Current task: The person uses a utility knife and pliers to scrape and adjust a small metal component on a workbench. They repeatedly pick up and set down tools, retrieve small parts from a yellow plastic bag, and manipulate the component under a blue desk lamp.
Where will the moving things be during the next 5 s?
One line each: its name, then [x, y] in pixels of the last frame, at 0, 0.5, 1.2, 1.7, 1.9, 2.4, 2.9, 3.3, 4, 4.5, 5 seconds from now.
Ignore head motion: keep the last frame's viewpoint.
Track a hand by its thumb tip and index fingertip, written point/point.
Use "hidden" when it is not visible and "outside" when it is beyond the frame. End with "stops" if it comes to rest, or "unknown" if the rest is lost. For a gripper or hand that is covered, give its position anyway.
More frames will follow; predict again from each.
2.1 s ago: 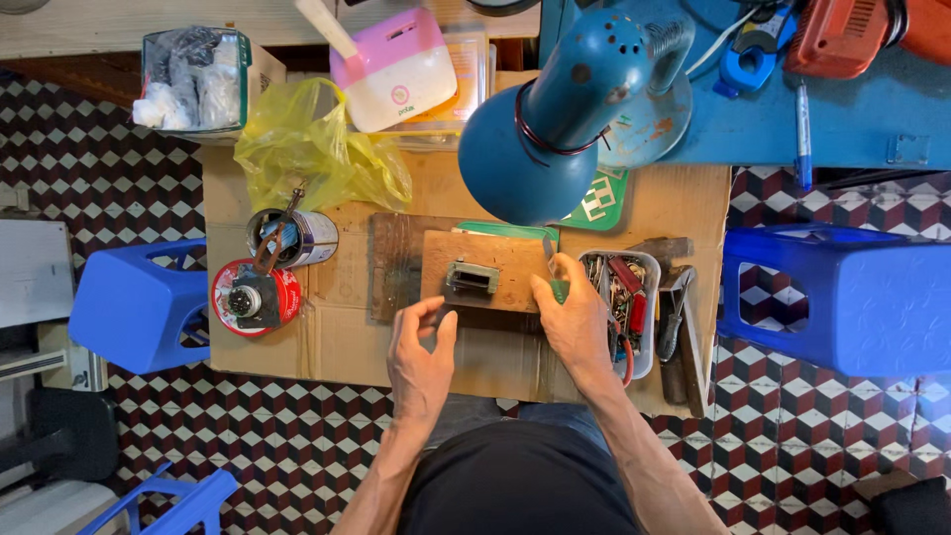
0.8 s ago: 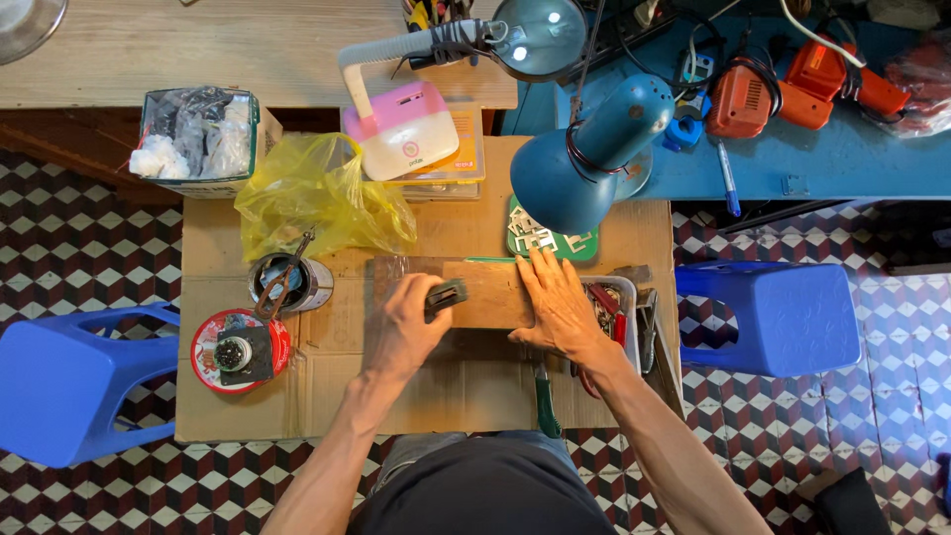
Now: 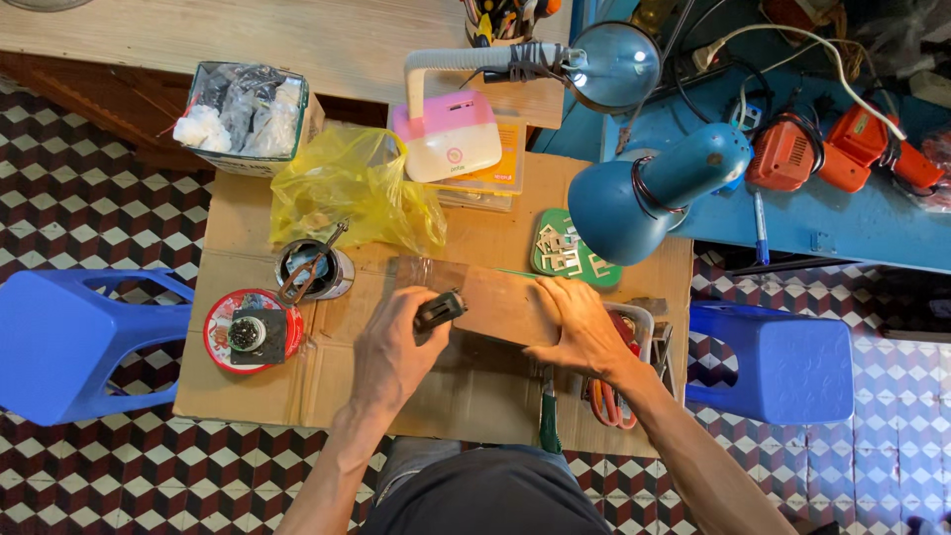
wooden block: [513, 308] [534, 317] [521, 313] stops
small black rectangular transformer bobbin: [438, 311] [487, 293] [527, 316] [527, 316] [527, 316] [527, 316] [527, 316] [527, 316] [532, 314] [535, 312] [520, 312]
copper wire coil with long leads: [305, 273] [305, 273] [305, 273] [307, 290] [313, 274] [308, 264] [488, 379] [533, 369] [601, 356] [602, 351] [594, 346]
left hand: [443, 320]/[431, 299] [491, 302]/[483, 282] [508, 330]/[494, 279] [308, 309]/[288, 297] [318, 292]/[296, 270] [309, 283]/[292, 265] [466, 396]/[468, 362] [507, 391]/[507, 330] [532, 328]/[538, 305] [545, 322]/[542, 298] [538, 318]/[520, 280]
right hand: [528, 352]/[539, 272] [513, 367]/[521, 326] [576, 341]/[587, 317] [506, 396]/[511, 355] [502, 409]/[510, 374] [494, 423]/[501, 398] [513, 392]/[507, 376] [566, 372]/[552, 366] [643, 354]/[628, 357] [646, 350]/[630, 350] [639, 344]/[623, 344]

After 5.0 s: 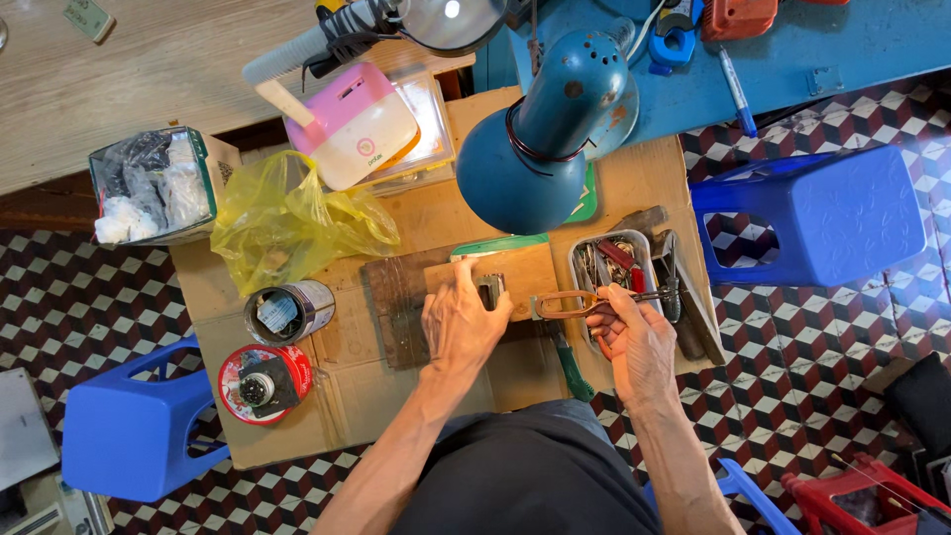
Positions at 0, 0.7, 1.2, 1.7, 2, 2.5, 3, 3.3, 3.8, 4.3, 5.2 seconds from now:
copper wire coil with long leads: [574, 305] [583, 304] [540, 300] [492, 307] [493, 307] [495, 305] [493, 302] [493, 302] [494, 300] [490, 296] [492, 276]
left hand: [504, 294]/[473, 261] [467, 303]/[493, 283] [483, 324]/[477, 289] [485, 332]/[467, 287] [486, 328]/[473, 296] [488, 326]/[476, 295] [487, 327]/[473, 296] [488, 326]/[473, 300] [487, 324]/[473, 297] [487, 322]/[479, 288] [481, 295]/[490, 290]
right hand: [619, 291]/[604, 292] [624, 296]/[611, 293] [583, 285]/[570, 287] [540, 283]/[530, 287] [540, 284]/[533, 286] [537, 286]/[538, 293] [533, 290]/[533, 297] [532, 289]/[532, 300] [531, 290]/[531, 303] [522, 291]/[520, 301] [543, 284]/[522, 281]

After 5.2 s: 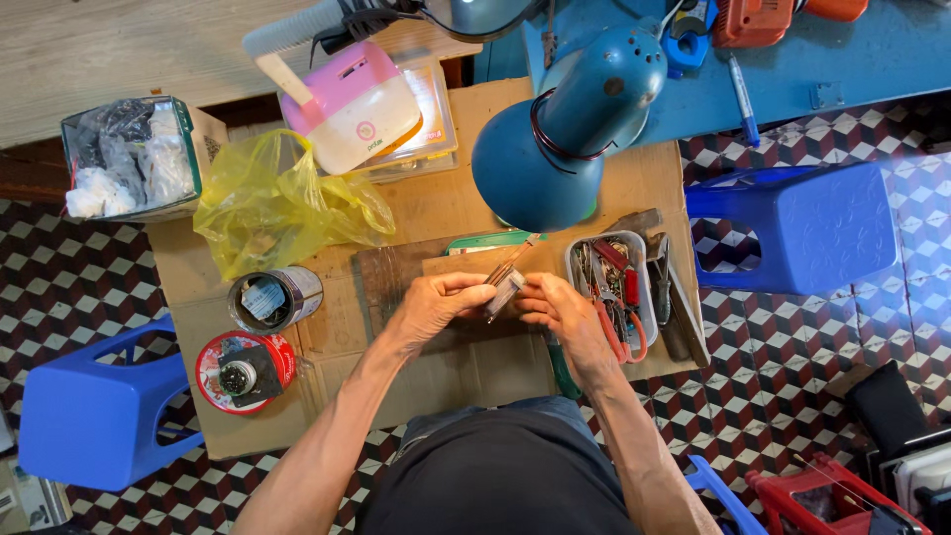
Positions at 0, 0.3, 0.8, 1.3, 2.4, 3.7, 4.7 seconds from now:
small black rectangular transformer bobbin: [504, 293] [520, 301] [517, 301] [518, 312] [513, 299] [481, 293] [460, 258]
copper wire coil with long leads: [504, 272] [524, 278] [522, 284] [529, 282] [527, 282] [497, 285] [472, 249]
left hand: [486, 290]/[493, 285] [501, 297]/[510, 283] [497, 282]/[512, 283] [504, 298]/[514, 286] [512, 319]/[515, 294] [485, 312]/[479, 280] [659, 312]/[692, 304]
right hand: [549, 282]/[525, 278] [540, 288]/[520, 278] [543, 292]/[526, 278] [543, 300]/[526, 283] [537, 311]/[529, 280] [564, 359]/[568, 339] [713, 345]/[694, 319]

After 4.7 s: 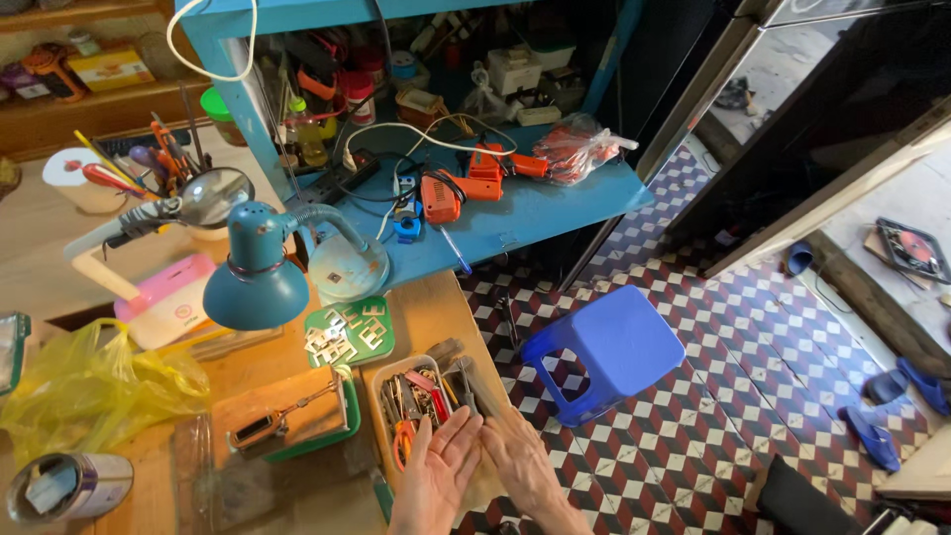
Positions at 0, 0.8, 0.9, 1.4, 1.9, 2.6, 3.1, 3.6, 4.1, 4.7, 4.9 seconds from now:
red-handled scissors: [407, 435] [407, 435] [407, 435] [407, 435] [407, 435] [407, 435] [457, 413] [470, 396] [463, 398] [463, 396] [460, 407]
left hand: [422, 420]/[465, 411] [484, 370]/[488, 366] [475, 363]/[481, 359] [468, 374]/[471, 372] [503, 440]/[505, 438] [477, 451]/[468, 452] [457, 449]/[445, 442] [460, 440]/[446, 438] [442, 441]/[438, 439] [437, 442]/[438, 444] [442, 440]/[439, 434]
right hand: [486, 442]/[477, 426] [571, 362]/[565, 345] [567, 339]/[561, 329] [523, 306]/[516, 309] [531, 362]/[524, 369] [493, 420]/[495, 430] [491, 386]/[482, 417] [497, 404]/[492, 411] [490, 409]/[487, 415] [495, 406]/[488, 406] [487, 423]/[483, 428]

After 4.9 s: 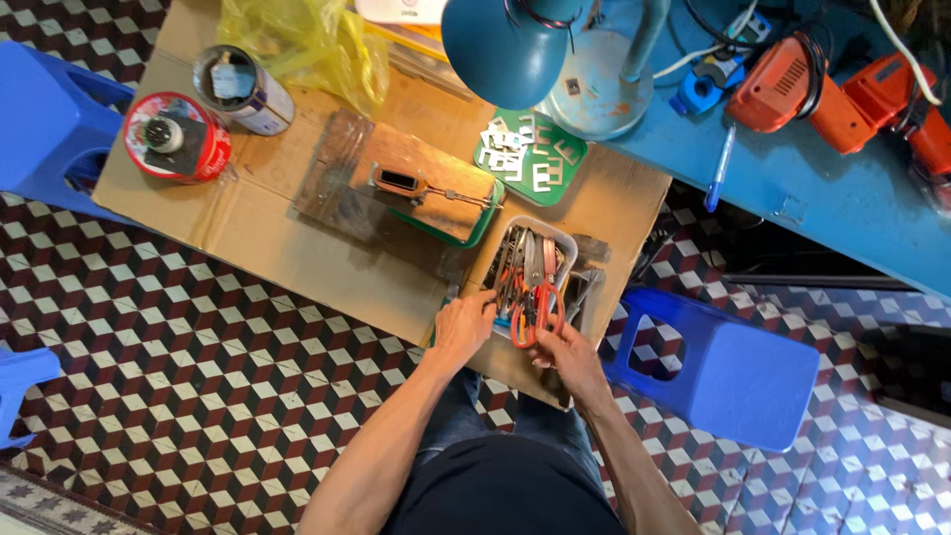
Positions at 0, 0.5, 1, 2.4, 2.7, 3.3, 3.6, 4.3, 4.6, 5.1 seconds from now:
small black rectangular transformer bobbin: [398, 181] [398, 181] [398, 181] [398, 181] [387, 181] [391, 184] [389, 182] [377, 178] [359, 158] [359, 158]
copper wire coil with long leads: [415, 184] [415, 184] [415, 184] [415, 184] [415, 184] [408, 190] [407, 189] [419, 207] [441, 221] [402, 196]
red-handled scissors: [538, 302] [529, 304] [498, 315] [525, 301] stops
left hand: [492, 303]/[493, 293] [469, 312]/[466, 327] [433, 313]/[442, 331] [328, 168]/[332, 151] [363, 194]/[369, 138] [368, 194]/[376, 159] [368, 195]/[376, 160] [371, 199]/[378, 145] [348, 190]/[354, 114] [345, 161]/[364, 171]
right hand: [542, 330]/[532, 326] [540, 335]/[540, 336] [525, 345]/[534, 355] [370, 268]/[385, 256] [423, 245]/[425, 242] [451, 198]/[446, 208] [449, 198]/[442, 206] [456, 216]/[450, 219] [478, 237]/[473, 234] [450, 216]/[446, 215]

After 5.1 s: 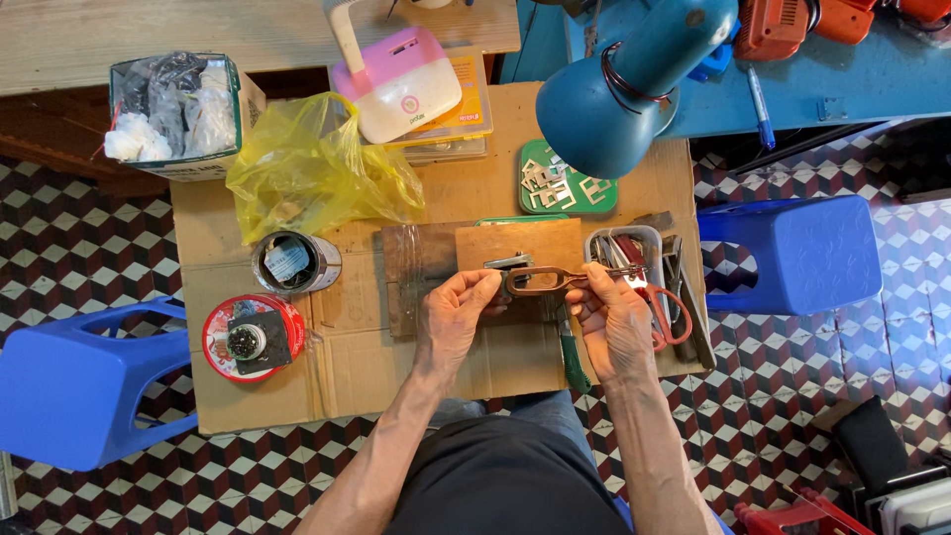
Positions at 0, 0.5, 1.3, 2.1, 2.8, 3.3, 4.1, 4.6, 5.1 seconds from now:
copper wire coil with long leads: [550, 278] [558, 313] [572, 311] [578, 311] [590, 262] [541, 248] stops
left hand: [493, 278]/[500, 275] [481, 294]/[477, 283] [498, 277]/[492, 261] [501, 276]/[495, 256] [515, 279]/[511, 247] [515, 274]/[515, 255] [507, 275]/[508, 257] stops
right hand: [599, 271]/[589, 272] [606, 304]/[596, 305] [618, 306]/[607, 309] [623, 304]/[613, 307] [630, 269]/[619, 270] [582, 263]/[565, 269] [529, 277]/[535, 271] [529, 277]/[536, 282] [537, 269]/[545, 272]

